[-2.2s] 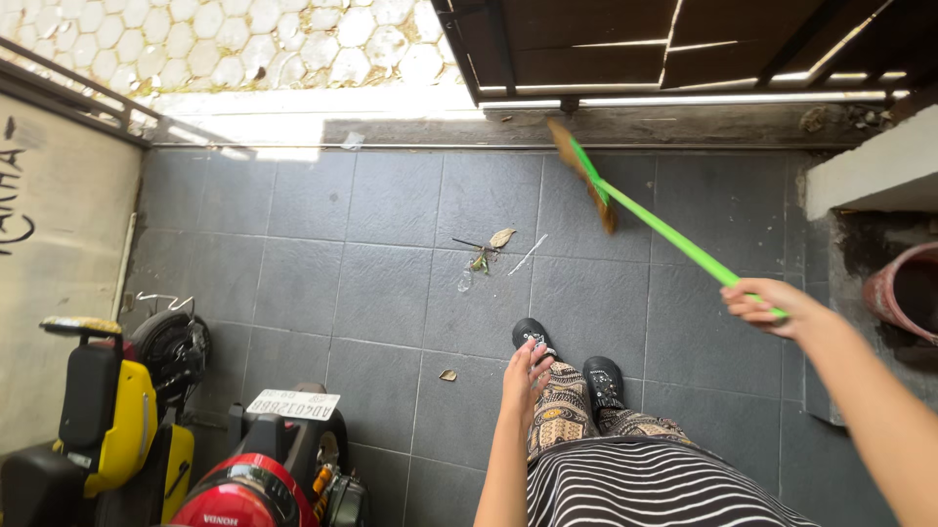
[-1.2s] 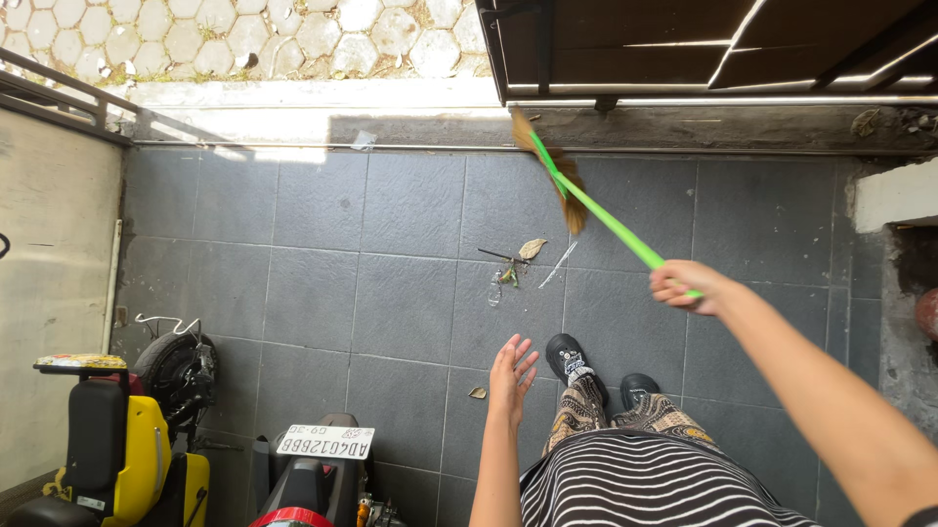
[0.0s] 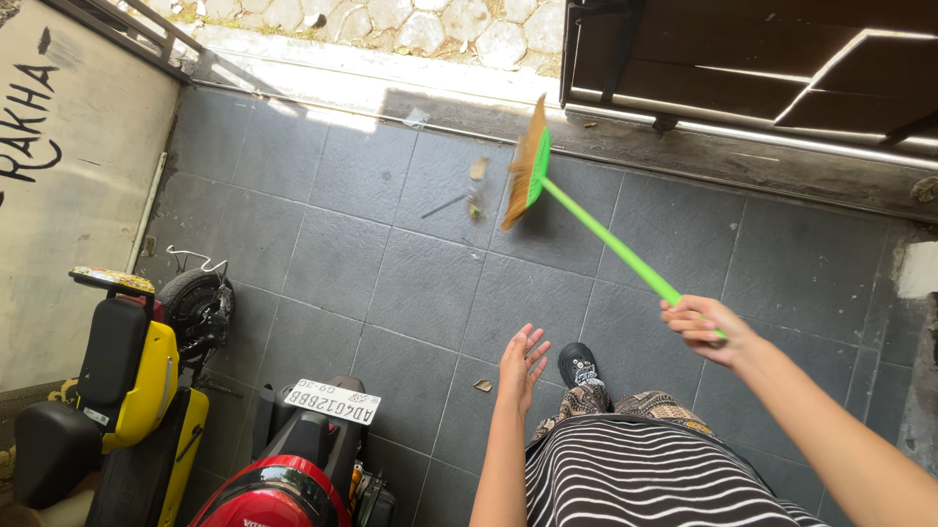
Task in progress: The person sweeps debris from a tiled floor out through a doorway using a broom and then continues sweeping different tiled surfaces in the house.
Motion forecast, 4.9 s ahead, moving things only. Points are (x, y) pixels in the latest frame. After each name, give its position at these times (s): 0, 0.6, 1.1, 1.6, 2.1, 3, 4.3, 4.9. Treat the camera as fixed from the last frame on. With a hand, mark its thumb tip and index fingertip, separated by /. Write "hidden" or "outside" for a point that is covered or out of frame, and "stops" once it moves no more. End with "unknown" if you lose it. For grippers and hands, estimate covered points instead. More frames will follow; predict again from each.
green-handled broom: (586, 220) (718, 308) (599, 227) (517, 406) (542, 267) (522, 172) (409, 40) (386, 22)
large dry tan leaf: (478, 168) (442, 130) stops
thin black straw: (443, 206) (395, 179) stops
green leafy scrap: (473, 206) (457, 184) (457, 184) (457, 184) (457, 184) (457, 184) hidden hidden
left hand: (522, 336)/(530, 327) (538, 348)/(545, 338) (517, 368)/(524, 356) (442, 381)/(446, 364) (461, 383)/(463, 368) (423, 301)/(428, 289) (277, 240)/(290, 233) (270, 201)/(286, 195)
right hand: (675, 307)/(668, 303) (704, 358)/(710, 359) (669, 337)/(675, 334) (629, 421)/(639, 415) (624, 258)/(625, 267) (594, 167)/(594, 174) (427, 124)/(430, 121) (438, 121)/(447, 119)

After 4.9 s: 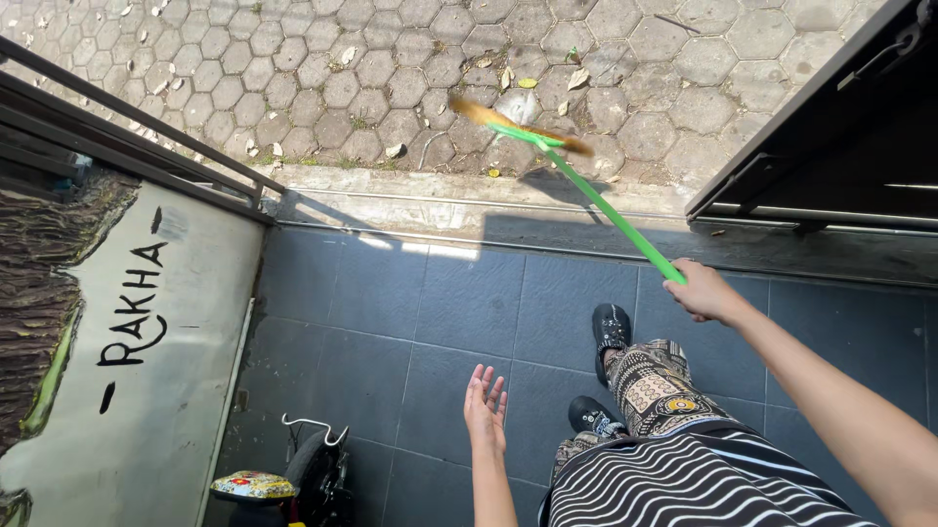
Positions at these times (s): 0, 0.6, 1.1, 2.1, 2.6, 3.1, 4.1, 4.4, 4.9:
green-handled broom: (589, 192) (554, 122) (578, 139) (533, 195) (541, 209) (446, 135) (529, 124) (541, 133) (524, 119)
left hand: (476, 380)/(481, 367) (471, 327)/(477, 316) (501, 266)/(510, 260) (451, 234)/(464, 232) (452, 235)/(464, 233) (447, 221)/(459, 219) (460, 213)/(474, 211) (463, 217)/(476, 215) (467, 222)/(481, 220)
right hand: (671, 287)/(671, 281) (632, 214)/(614, 218) (649, 263)/(653, 260) (596, 283)/(599, 287) (550, 261)/(553, 271) (511, 239)/(514, 238) (566, 222)/(553, 229) (569, 236)/(562, 241) (561, 244)/(558, 254)

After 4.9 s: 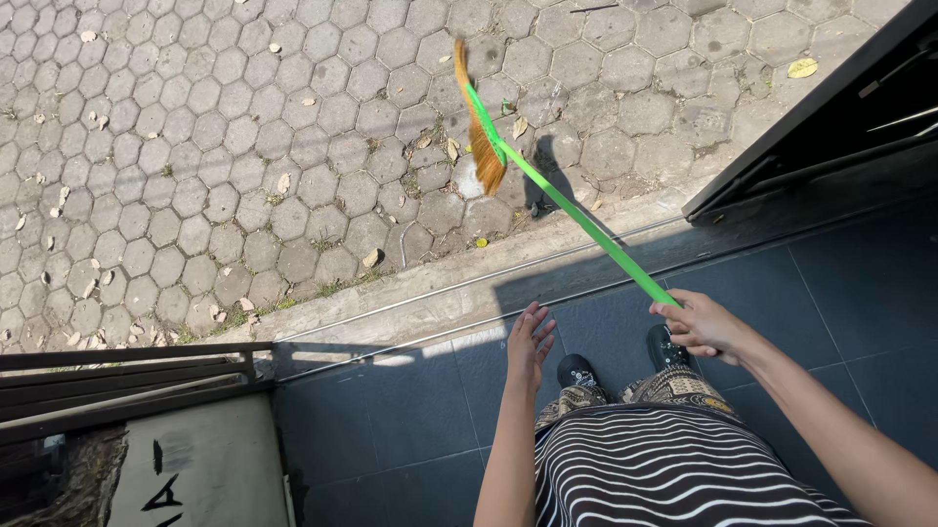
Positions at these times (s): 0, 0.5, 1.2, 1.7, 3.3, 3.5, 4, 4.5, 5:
green-handled broom: (554, 193) (513, 213) (673, 235) (667, 261) outside (880, 324) (653, 287) (927, 341) (733, 322)
left hand: (529, 314)/(537, 304) (526, 316)/(534, 305) (534, 318)/(541, 308) (547, 319)/(556, 311) (563, 316)/(574, 309) (549, 323)/(558, 315) (570, 344)/(579, 334) (613, 353)/(619, 342) (610, 382)/(614, 368)
right hand: (658, 306)/(652, 314) (609, 319)/(619, 316) (775, 347)/(783, 369) (693, 337)/(699, 350) outside (863, 382)/(873, 386) (738, 388)/(737, 382) outside (754, 373)/(757, 387)

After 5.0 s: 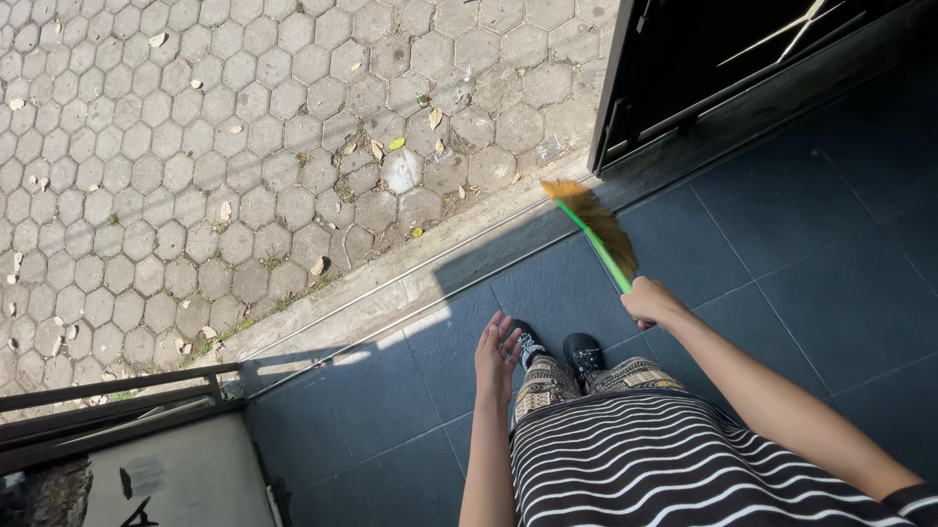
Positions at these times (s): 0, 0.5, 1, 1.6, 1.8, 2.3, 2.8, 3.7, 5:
green-handled broom: (605, 258) (604, 228) (498, 326) (407, 301) (432, 315) (303, 297) (380, 421) (291, 334) (313, 465)
left hand: (493, 327)/(501, 316) (489, 349)/(496, 335) (417, 405)/(424, 388) (354, 418)/(364, 402) (355, 407)/(365, 392) (346, 399)/(353, 385) (357, 404)/(359, 391) (313, 371)/(314, 360) (234, 461)/(241, 445)
right hand: (629, 299)/(634, 311) (684, 301)/(683, 304) (525, 374)/(536, 382) (481, 368)/(485, 362) (467, 382)/(478, 383) (388, 335)/(391, 332) (418, 356)/(423, 360) (357, 272)/(363, 285) (334, 400)/(339, 411)

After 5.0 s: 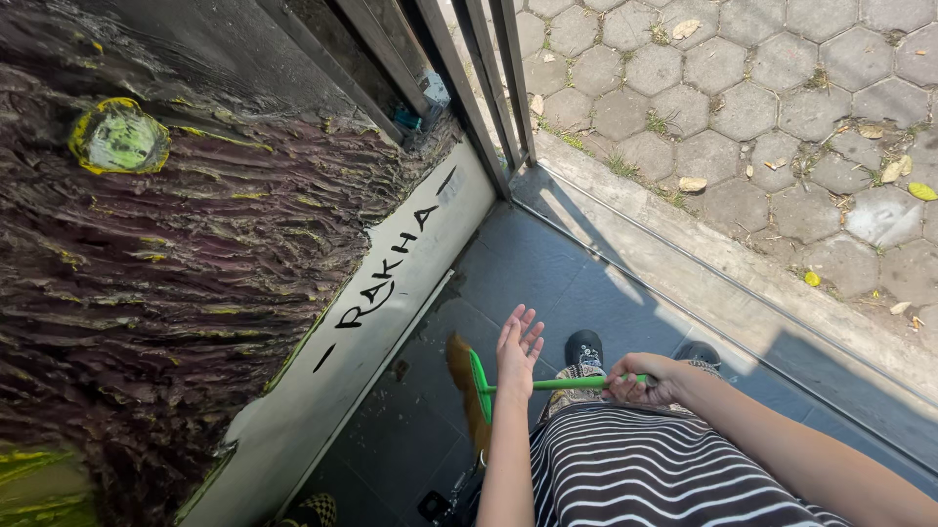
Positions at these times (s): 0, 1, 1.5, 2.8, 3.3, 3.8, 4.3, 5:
green-handled broom: (535, 385) (728, 384) outside outside outside outside outside outside
left hand: (515, 321)/(523, 309) (558, 337)/(571, 333) (624, 411)/(637, 408) outside (901, 512)/(902, 505) outside outside outside
right hand: (611, 378)/(605, 391) outside outside outside outside outside outside outside

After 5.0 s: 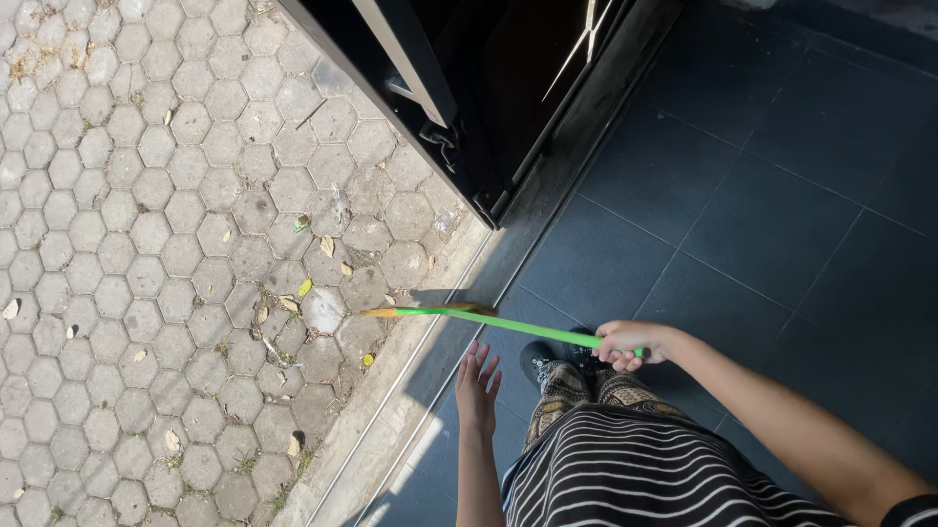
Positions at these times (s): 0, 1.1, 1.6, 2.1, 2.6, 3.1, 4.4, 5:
green-handled broom: (506, 324) (742, 61) (691, 165) (761, 132) (576, 243) (535, 279) (444, 337) (422, 293)
left hand: (470, 357)/(476, 343) (509, 292)/(511, 282) (534, 267)/(535, 257) (564, 300)/(562, 290) (565, 332)/(563, 321) (490, 382)/(492, 369) (453, 398)/(457, 383) (464, 393)/(470, 378)
right hand: (603, 358)/(595, 355) (789, 136)/(786, 136) (847, 172)/(865, 178) (791, 181)/(791, 186) (690, 245)/(690, 252) (621, 322)/(632, 319) (546, 356)/(543, 344) (544, 331)/(542, 338)

